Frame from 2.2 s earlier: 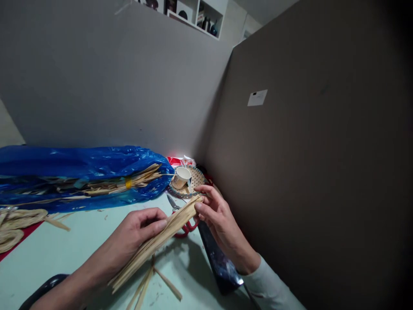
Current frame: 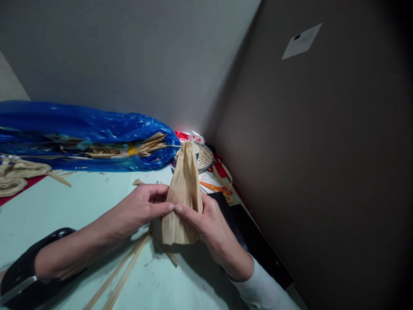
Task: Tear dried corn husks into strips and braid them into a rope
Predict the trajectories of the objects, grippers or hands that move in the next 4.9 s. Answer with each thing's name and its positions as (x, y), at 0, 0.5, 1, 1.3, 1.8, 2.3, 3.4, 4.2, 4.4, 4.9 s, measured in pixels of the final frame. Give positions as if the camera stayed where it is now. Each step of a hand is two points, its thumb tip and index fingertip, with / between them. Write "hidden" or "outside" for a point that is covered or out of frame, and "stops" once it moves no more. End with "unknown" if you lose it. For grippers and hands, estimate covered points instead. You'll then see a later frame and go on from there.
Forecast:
dried corn husk: (183, 196) (183, 195) (181, 197) (180, 193) (196, 178) hidden (181, 200) (181, 196) (182, 198) (212, 207)
left hand: (181, 207)/(184, 202) (178, 209)/(180, 203) (177, 213)/(185, 202) (182, 207)/(186, 198) (168, 181)/(154, 188) (142, 172)/(136, 166) (183, 200)/(174, 204) (178, 202)/(176, 204) (179, 206)/(174, 207) (156, 177)/(146, 181)
right hand: (172, 206)/(172, 193) (171, 207)/(173, 196) (167, 213)/(172, 199) (169, 210)/(173, 196) (195, 187)/(202, 202) unknown

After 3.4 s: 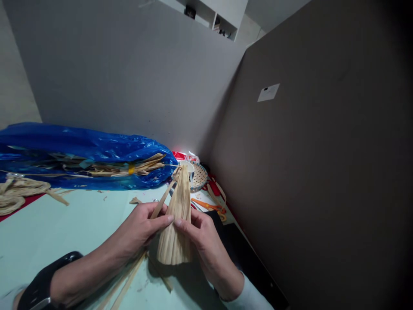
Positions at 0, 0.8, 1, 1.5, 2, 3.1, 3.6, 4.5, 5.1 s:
dried corn husk: (177, 217) (177, 214) (178, 216) (205, 221) (180, 219) (176, 220) (172, 223) (184, 248) (215, 196)
left hand: (179, 217)/(170, 222) (175, 220)/(172, 222) (175, 224)/(170, 225) (154, 196)/(145, 199) (148, 197)/(148, 196) (179, 216)/(166, 220) (179, 225)/(171, 224) (145, 194)/(145, 196) (136, 179)/(139, 180)
right hand: (173, 220)/(167, 210) (168, 223)/(168, 215) (169, 226)/(169, 216) (203, 234)/(193, 226) (179, 220)/(175, 218) (172, 222)/(175, 221) (168, 225)/(174, 220) (179, 254)/(169, 231) (220, 204)/(218, 206)

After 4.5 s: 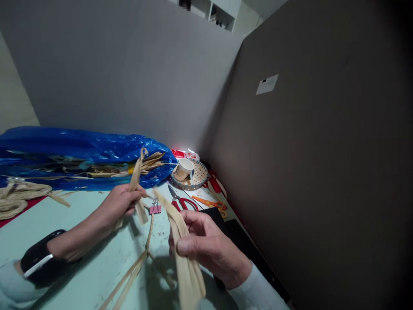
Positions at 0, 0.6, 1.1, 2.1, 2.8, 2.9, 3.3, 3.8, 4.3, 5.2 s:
dried corn husk: (183, 245) (215, 194) (175, 219) (172, 225) (235, 195) (244, 196) (187, 203) (207, 219) (193, 201) (240, 230)
left hand: (145, 193)/(145, 195) (135, 178)/(139, 180) (180, 210)/(178, 211) (179, 230)/(179, 224) (141, 186)/(144, 188) unknown
right hand: (178, 252)/(168, 230) (218, 201)/(216, 203) (178, 210)/(170, 210) (168, 228)/(171, 217) (233, 204)/(239, 209) (235, 194)/(239, 202) (176, 211)/(182, 217) (209, 194)/(204, 206) (203, 214)/(209, 223) (165, 242)/(163, 240)

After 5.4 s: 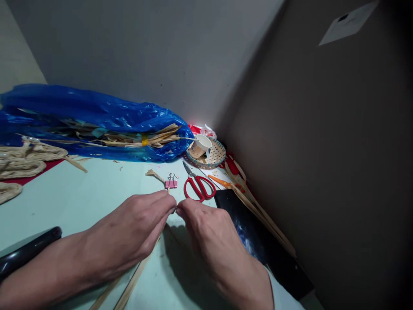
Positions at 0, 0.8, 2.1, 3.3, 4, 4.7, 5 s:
braided corn husk rope: (169, 211) (164, 221) (167, 217) (169, 212) stops
single corn husk strip: hidden hidden (178, 220) (187, 217) (199, 196) (173, 221) (174, 221)
left hand: (164, 213)/(172, 224) (147, 192)/(153, 202) (167, 228)/(154, 235) (180, 218)/(169, 223) (183, 220)/(168, 226) (175, 224)/(167, 226) (175, 225)/(169, 227)
right hand: (187, 222)/(179, 228) (185, 211)/(185, 229) (178, 229)/(178, 237) (181, 220)/(184, 230) (198, 196)/(190, 208) (177, 222)/(176, 232) (179, 221)/(176, 229)

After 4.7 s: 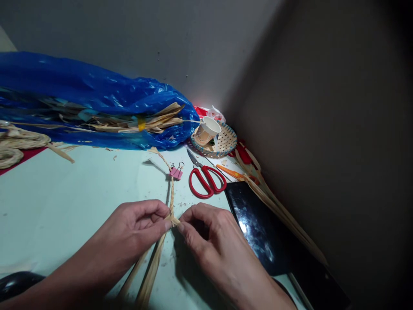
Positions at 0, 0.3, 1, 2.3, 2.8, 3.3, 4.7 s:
left hand: (179, 227)/(170, 228) (179, 228)/(171, 230) (180, 225)/(171, 234) (166, 271)/(167, 286) (179, 228)/(171, 220) (182, 216)/(168, 223) (179, 212)/(169, 227)
right hand: (181, 224)/(180, 235) (184, 223)/(181, 232) (175, 219)/(173, 242) (174, 221)/(178, 248) (176, 218)/(176, 238) (175, 217)/(176, 218) (183, 225)/(187, 237)

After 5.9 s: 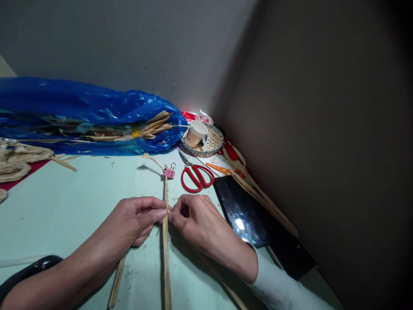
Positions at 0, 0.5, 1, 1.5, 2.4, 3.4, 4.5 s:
left hand: (173, 208)/(167, 213) (172, 213)/(163, 219) (170, 216)/(162, 222) (170, 210)/(162, 219) (167, 212)/(163, 198) unknown
right hand: (173, 215)/(177, 224) (164, 222)/(168, 225) (167, 225)/(169, 237) (157, 230)/(153, 239) (162, 215)/(161, 230) (161, 215)/(164, 226) (175, 218)/(176, 233)

